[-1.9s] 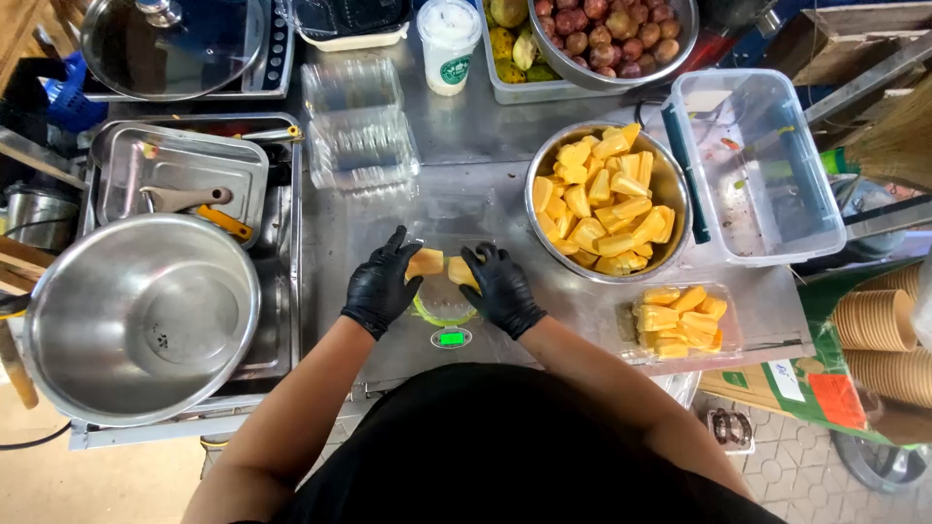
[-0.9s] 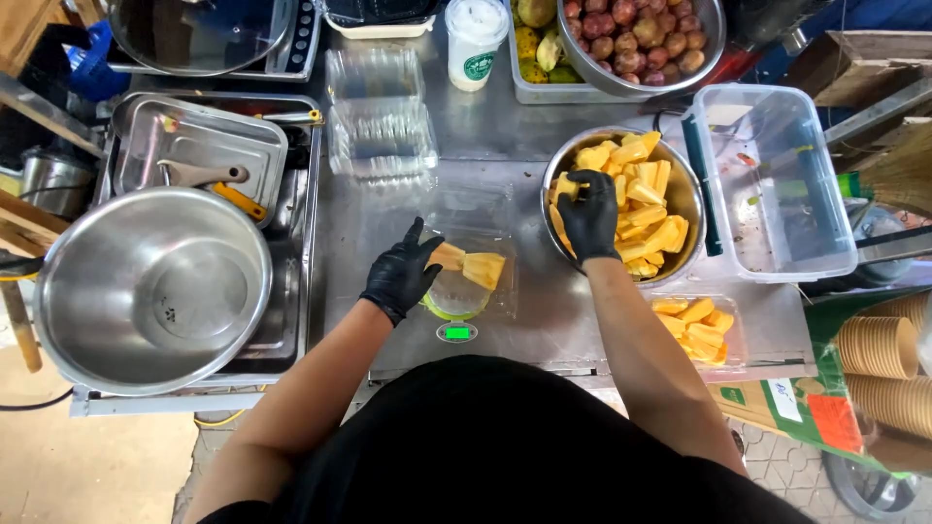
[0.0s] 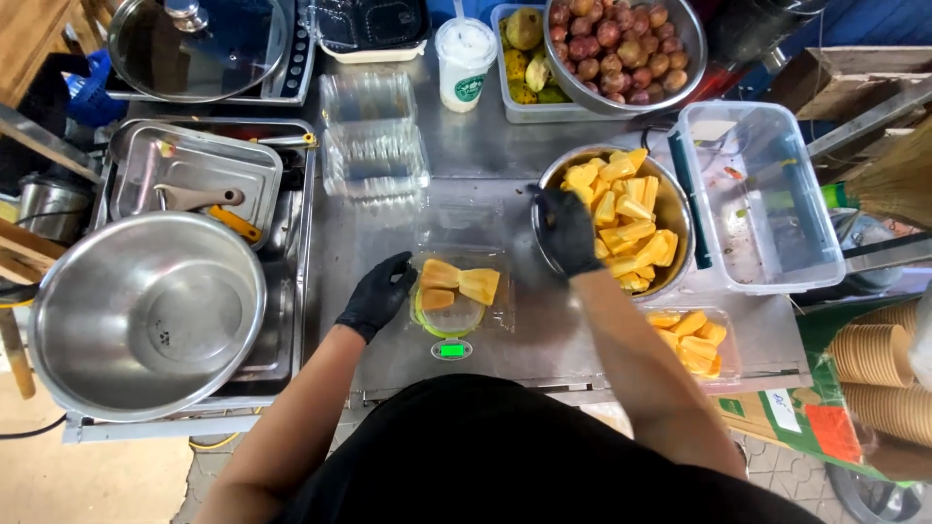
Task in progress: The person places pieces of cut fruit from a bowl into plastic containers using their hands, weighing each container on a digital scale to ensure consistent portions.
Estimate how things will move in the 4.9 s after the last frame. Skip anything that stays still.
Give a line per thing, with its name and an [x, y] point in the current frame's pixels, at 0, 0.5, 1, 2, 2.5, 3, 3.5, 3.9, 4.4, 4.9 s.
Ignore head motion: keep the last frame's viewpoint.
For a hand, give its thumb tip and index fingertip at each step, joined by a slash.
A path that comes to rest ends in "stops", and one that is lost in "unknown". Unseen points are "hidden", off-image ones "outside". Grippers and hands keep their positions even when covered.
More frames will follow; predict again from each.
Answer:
oblong jackfruit piece: hidden [555, 217] [529, 245] [466, 314] stops
yellow jackfruit piece: hidden hidden hidden hidden hidden hidden [610, 207] [443, 296] [445, 295] [454, 292]
left hand: [412, 275]/[407, 254] [405, 280]/[398, 257] [397, 286]/[390, 263] [426, 309]/[402, 274] [427, 312]/[397, 280] [416, 306]/[390, 271] [418, 301]/[395, 265] [414, 289]/[404, 263] [403, 284]/[377, 257] [365, 299]/[305, 262]
right hand: [526, 215]/[521, 202] [554, 240]/[557, 230] [550, 235]/[555, 231] [480, 325]/[468, 301] [586, 215]/[591, 199] [599, 236]/[623, 194] [592, 217]/[608, 193] [430, 333]/[434, 278] [465, 314]/[480, 265] [449, 303]/[455, 255]

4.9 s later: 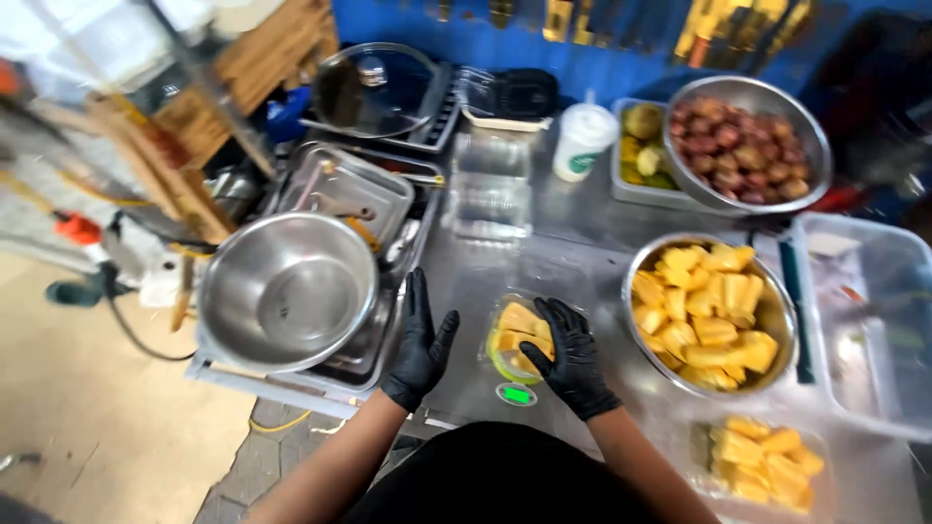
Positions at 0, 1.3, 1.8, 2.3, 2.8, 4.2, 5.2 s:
slim orange jackfruit piece: hidden hidden hidden hidden [645, 283] [517, 358] [542, 347]
chunky yellow jackfruit piece: hidden hidden hidden hidden hidden [656, 293] [577, 328]
left hand: [453, 319]/[414, 274] [263, 228]/[237, 201] [255, 215]/[232, 193] [272, 211]/[262, 196] [359, 258]/[347, 221] [506, 362]/[511, 348] [542, 364]/[537, 334]
right hand: [524, 345]/[540, 303] [496, 368]/[499, 320] [531, 366]/[539, 321] [662, 316]/[665, 294] [651, 291]/[652, 271] [659, 309]/[659, 288] [580, 339]/[585, 303]

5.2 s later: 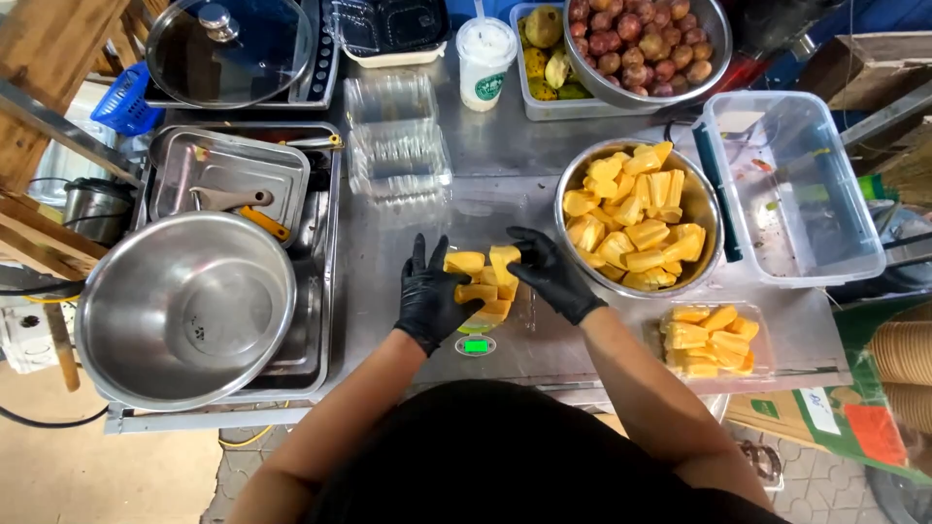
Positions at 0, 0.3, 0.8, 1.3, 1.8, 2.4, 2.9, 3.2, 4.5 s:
slim orange jackfruit piece: [473, 293] [473, 293] [453, 286] [459, 300] stops
chunky yellow jackfruit piece: [504, 263] [502, 266] [486, 282] [472, 282] [461, 280] [469, 275] stops
pale yellow jackfruit piece: hidden hidden hidden hidden hidden [640, 199] [494, 298] [487, 291] [492, 289]
left hand: [479, 308]/[468, 280] [473, 304]/[465, 280] [446, 298]/[444, 279] [453, 309]/[457, 291] [450, 306]/[434, 269] [419, 291]/[397, 249] [425, 286]/[406, 248] [424, 288]/[409, 254] [446, 288]/[433, 251]
right hand: [510, 274]/[507, 237] [510, 267]/[507, 238] [497, 284]/[493, 259] [478, 283]/[472, 262] [472, 282]/[451, 262] [624, 211]/[649, 181] [501, 306]/[489, 288] [502, 294]/[500, 281] [507, 318]/[507, 287]

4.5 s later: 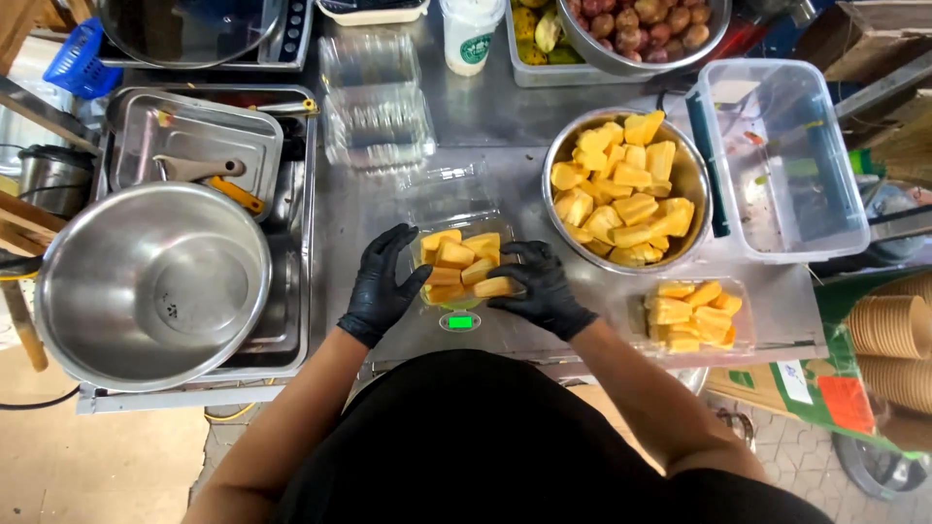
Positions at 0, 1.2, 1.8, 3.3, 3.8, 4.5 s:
oblong orange jackfruit piece: [495, 287] [487, 284] [481, 274] [500, 270] stops
thin yellow jackfruit strip: hidden hidden hidden [628, 170] [469, 233] [474, 229]
left hand: [428, 270]/[413, 232] [437, 298]/[393, 255] [428, 288]/[428, 264] [411, 289]/[394, 256] [419, 297]/[400, 261] [417, 308]/[408, 266]
right hand: [491, 300]/[492, 268] [487, 294]/[488, 274] [486, 284]/[487, 263] [622, 188]/[633, 154] [473, 243]/[471, 226] [508, 210]/[500, 202]

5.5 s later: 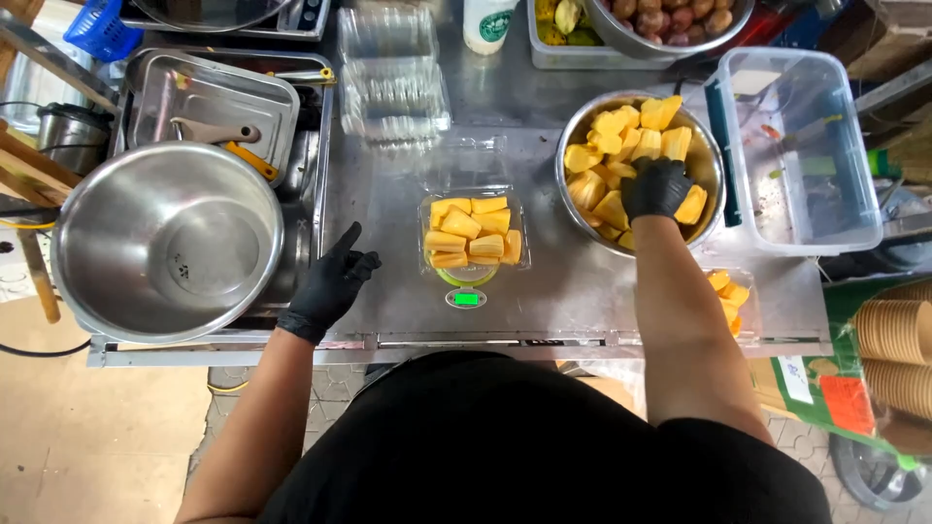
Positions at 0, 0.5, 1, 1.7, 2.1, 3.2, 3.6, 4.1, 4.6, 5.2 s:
plump yellow jackfruit piece: hidden hidden hidden [495, 219] [473, 221] [311, 274] [311, 270] stops
left hand: [369, 265]/[356, 226] [369, 265]/[355, 226] [355, 255]/[347, 216] [378, 247]/[370, 215] [381, 252]/[370, 218] [151, 355]/[230, 290] [148, 352]/[226, 287] [150, 344]/[227, 283] outside [120, 356]/[102, 293]
right hand: [628, 175]/[640, 164] [636, 180]/[640, 170] [641, 181]/[640, 169] [504, 218]/[512, 191] [472, 190]/[459, 193] [307, 249]/[286, 277] [304, 249]/[279, 278] [307, 245]/[283, 272] stops

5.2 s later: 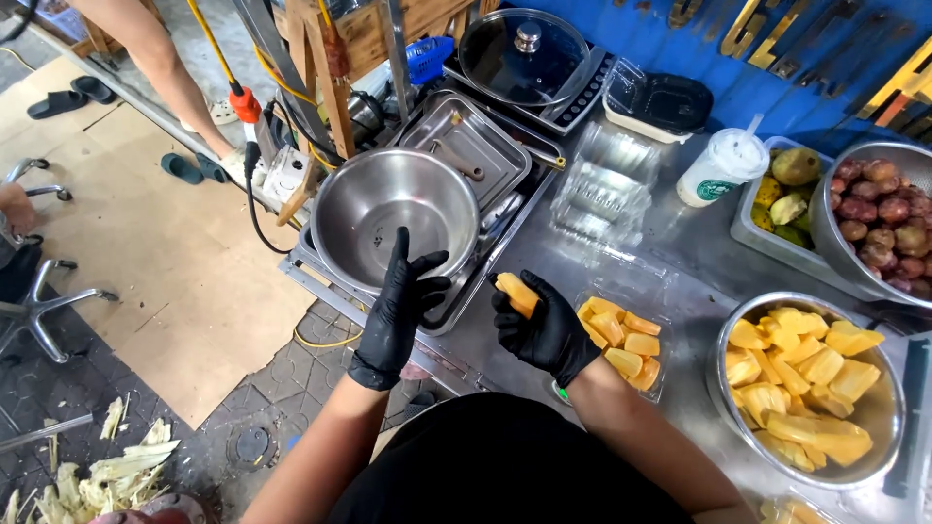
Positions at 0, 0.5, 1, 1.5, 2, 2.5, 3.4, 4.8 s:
clear plastic clamshell container: [623, 336] [623, 336] [623, 336] [646, 336] [664, 326] stops
plump yellow jackfruit piece: [517, 294] [524, 295] [546, 283] [717, 349] [687, 349] [640, 333] [634, 332] [627, 334]
left hand: [402, 275]/[402, 229] [407, 284]/[416, 237] [423, 264]/[433, 232] [598, 335]/[614, 303] [611, 340]/[630, 317] [602, 326]/[616, 301] [606, 326]/[620, 286] [601, 324]/[612, 293]
right hand: [525, 275]/[495, 279] [532, 279]/[503, 283] [555, 266]/[518, 263] [740, 354]/[732, 341] [684, 360]/[689, 340] [633, 337]/[658, 323] [640, 331]/[655, 315] [625, 322]/[631, 318]

